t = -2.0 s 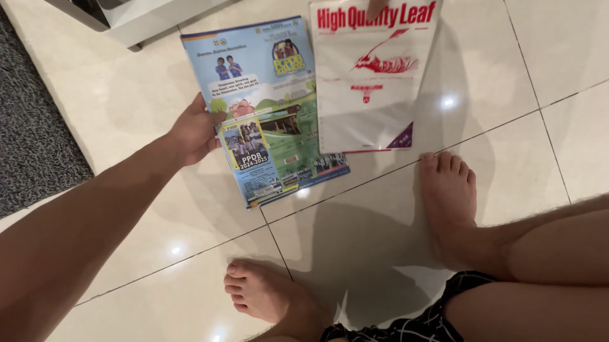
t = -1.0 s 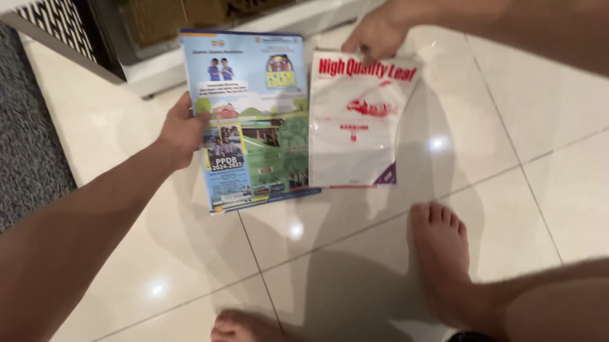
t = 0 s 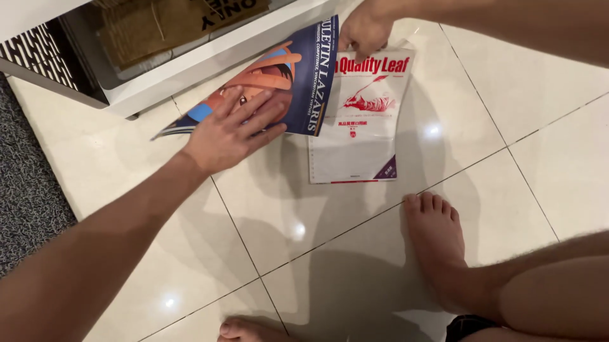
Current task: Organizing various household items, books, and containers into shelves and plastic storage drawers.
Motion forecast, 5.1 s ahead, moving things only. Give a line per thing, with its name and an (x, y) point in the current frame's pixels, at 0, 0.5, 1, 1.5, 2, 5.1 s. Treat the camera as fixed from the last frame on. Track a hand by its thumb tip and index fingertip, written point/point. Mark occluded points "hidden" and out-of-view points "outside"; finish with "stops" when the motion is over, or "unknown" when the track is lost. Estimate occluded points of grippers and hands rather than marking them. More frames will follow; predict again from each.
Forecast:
blue Buletin Lazaris magazine: (271, 85) (286, 99) (290, 86) (296, 77) (229, 53) (201, 13)
High Quality Leaf paper pack: (360, 119) (365, 118) (366, 107) (368, 104) (365, 120) (287, 112)
left hand: (259, 137)/(283, 125) (306, 152)/(333, 130) (313, 139)/(342, 114) (299, 129)/(325, 107) (190, 47)/(189, 16) (243, 76)/(251, 55)
right hand: (419, 223)/(414, 198) (414, 219)/(407, 197) (407, 217)/(401, 196) (412, 230)/(407, 208) (418, 227)/(414, 204) (210, 327)/(213, 337)

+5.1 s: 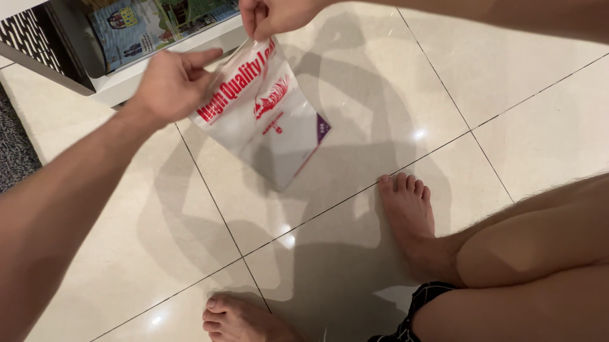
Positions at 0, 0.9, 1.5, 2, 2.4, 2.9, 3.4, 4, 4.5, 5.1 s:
blue Buletin Lazaris magazine: (157, 27) (157, 27) (157, 27) (157, 27) (157, 27) (157, 27) (157, 27) (157, 27) (157, 27) outside
High Quality Leaf paper pack: (265, 109) (279, 110) (282, 103) (309, 53) outside outside outside outside outside outside
left hand: (216, 78)/(222, 56) (244, 105)/(270, 87) (241, 102)/(271, 79) (234, 77)/(238, 64) (205, 42)/(211, 31) (144, 17)/(168, 16) outside outside outside outside
right hand: (213, 323)/(216, 332) (213, 305)/(222, 310) (217, 301)/(228, 305) unknown

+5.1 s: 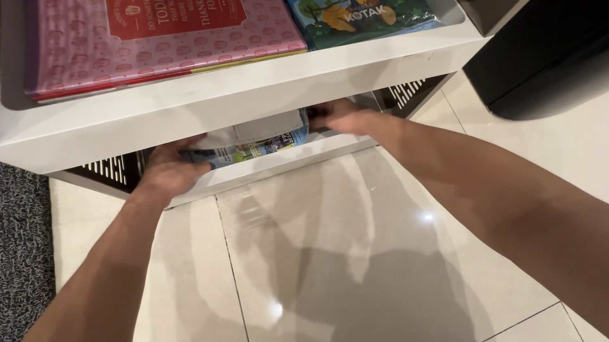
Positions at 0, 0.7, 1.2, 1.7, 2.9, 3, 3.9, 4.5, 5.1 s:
blue Buletin Lazaris magazine: (252, 149) (261, 127) (266, 115) (182, 213) (182, 213) (182, 213) (182, 213) hidden hidden
High Quality Leaf paper pack: (249, 131) (234, 127) (222, 124) (163, 223) (163, 223) (163, 223) (163, 223) (163, 223) hidden
brown paper bag: hidden (250, 129) (259, 130) (287, 135) (296, 232) (290, 234) (261, 194) (241, 143) (230, 122)
left hand: (210, 166)/(200, 146) (200, 136)/(178, 133) (195, 147)/(179, 148) (192, 145)/(166, 150) (242, 220)/(245, 202) (235, 217)/(240, 201) (159, 212)/(168, 208) (177, 200)/(181, 188) (213, 229)/(210, 188)
right hand: (310, 123)/(305, 103) (308, 86)/(307, 94) (331, 70)/(332, 83) (366, 122)/(363, 120) (336, 113)/(319, 114) (325, 117)/(316, 121) (352, 135)/(346, 132) (322, 116)/(316, 109) (310, 151)/(310, 117)

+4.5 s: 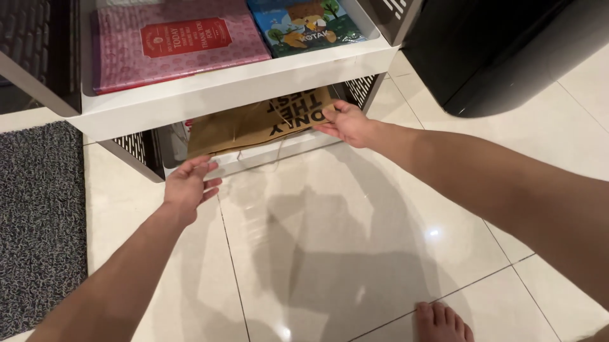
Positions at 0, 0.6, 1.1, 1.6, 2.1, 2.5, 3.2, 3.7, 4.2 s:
brown paper bag: (259, 123) (251, 107) (251, 107) (251, 107) (251, 107) (251, 107) (251, 107) hidden hidden
left hand: (205, 166)/(209, 160) (231, 195)/(231, 163) (237, 181)/(240, 154) (254, 166)/(255, 154) (255, 166)/(229, 194) (257, 168)/(226, 199) (285, 92)/(264, 110) outside unknown
right hand: (324, 110)/(320, 106) (314, 138)/(315, 113) (324, 149)/(310, 121) (320, 156)/(307, 152) (324, 146)/(312, 150) (303, 163)/(325, 161) (299, 71)/(292, 79) outside unknown

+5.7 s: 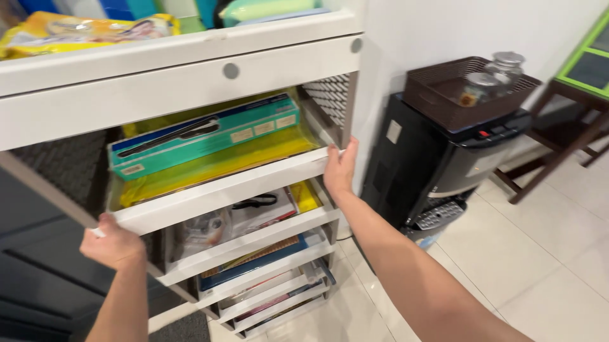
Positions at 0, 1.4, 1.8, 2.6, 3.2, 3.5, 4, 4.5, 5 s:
left hand: (106, 216)/(111, 222) (597, 278)/(594, 270) outside outside outside outside outside outside outside
right hand: (333, 146)/(344, 134) outside outside outside outside outside outside outside outside

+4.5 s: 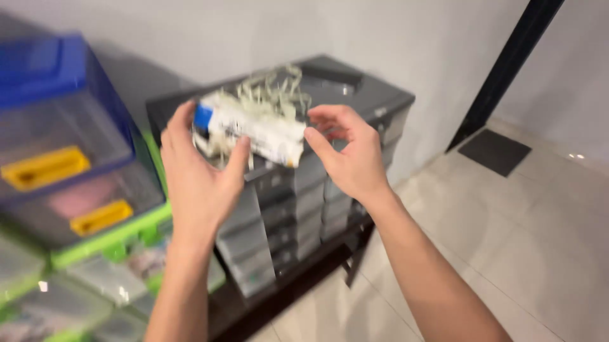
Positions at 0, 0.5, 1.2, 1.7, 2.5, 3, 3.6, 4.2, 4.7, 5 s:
pale green ribbon bundle: (271, 93) (250, 72) (275, 65) (247, 60) (228, 78) (178, 136) (208, 139) (180, 141) (205, 152) (207, 173)
cream ribbon bundle: (217, 144) (211, 123) (171, 137) (218, 141) (181, 119) (147, 121) (186, 157) (162, 147) (178, 136) (189, 150)
white and blue Pilot pen box: (252, 131) (252, 131) (252, 131) (252, 131) (252, 131) (252, 131) (238, 101) (156, 78) (184, 85) (211, 92)
small plastic packet with printed card: hidden hidden (246, 93) (246, 93) (246, 93) (246, 93) (241, 88) (265, 74) (272, 80) (248, 85)
left hand: (244, 143)/(196, 109) (245, 125)/(186, 91) (139, 94)/(149, 134) (222, 109)/(199, 115) (140, 91)/(163, 101) (131, 97)/(135, 112) (215, 114)/(180, 129) (130, 102)/(145, 105) (163, 82)/(172, 90) (193, 101)/(190, 96)
right hand: (305, 131)/(311, 111) (273, 100)/(275, 84) (291, 62)/(285, 59) (263, 66)/(259, 63) (239, 77)/(234, 69) (245, 86)/(241, 61) (248, 106)/(236, 97) (270, 80)/(267, 75) (278, 85)/(274, 77) (253, 93)/(248, 85)

